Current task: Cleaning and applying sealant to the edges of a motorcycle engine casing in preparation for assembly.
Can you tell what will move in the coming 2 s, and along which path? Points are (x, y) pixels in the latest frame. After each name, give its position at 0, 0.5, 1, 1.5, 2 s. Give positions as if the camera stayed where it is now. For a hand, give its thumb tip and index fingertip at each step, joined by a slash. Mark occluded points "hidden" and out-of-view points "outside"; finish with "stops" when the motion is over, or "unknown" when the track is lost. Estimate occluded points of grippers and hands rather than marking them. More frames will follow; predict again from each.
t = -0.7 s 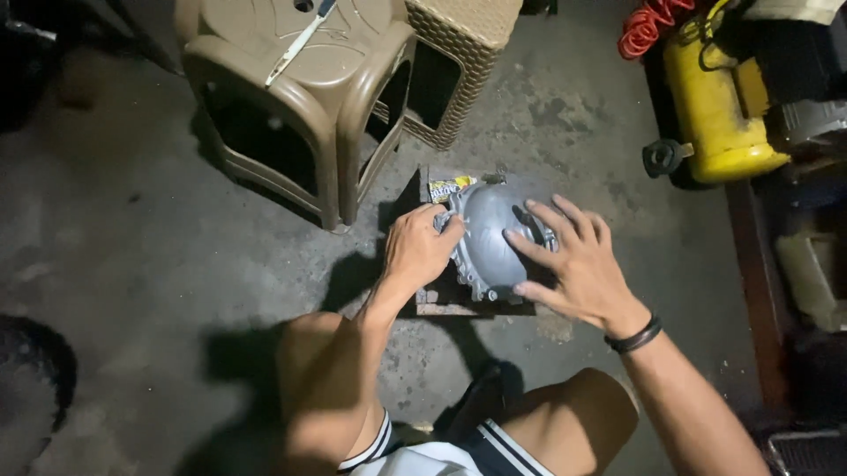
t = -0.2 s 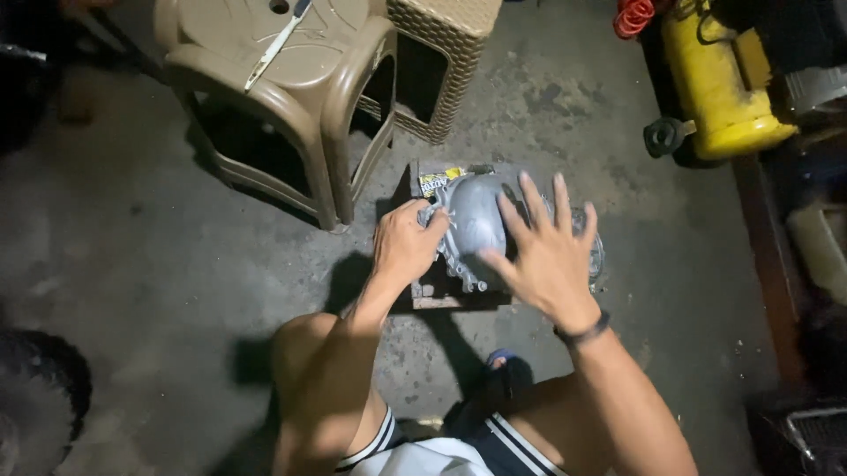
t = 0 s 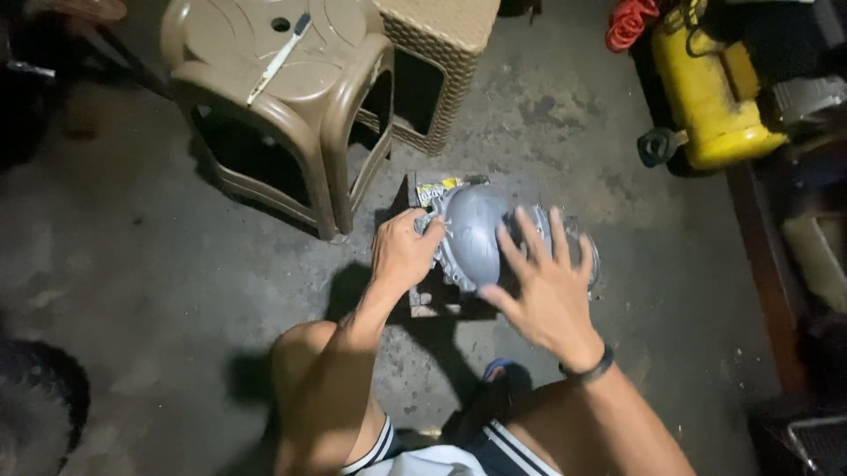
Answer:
right hand: (478, 287)/(497, 237) (467, 251)/(500, 214) (460, 267)/(475, 215) (471, 303)/(475, 249) (471, 282)/(481, 219)

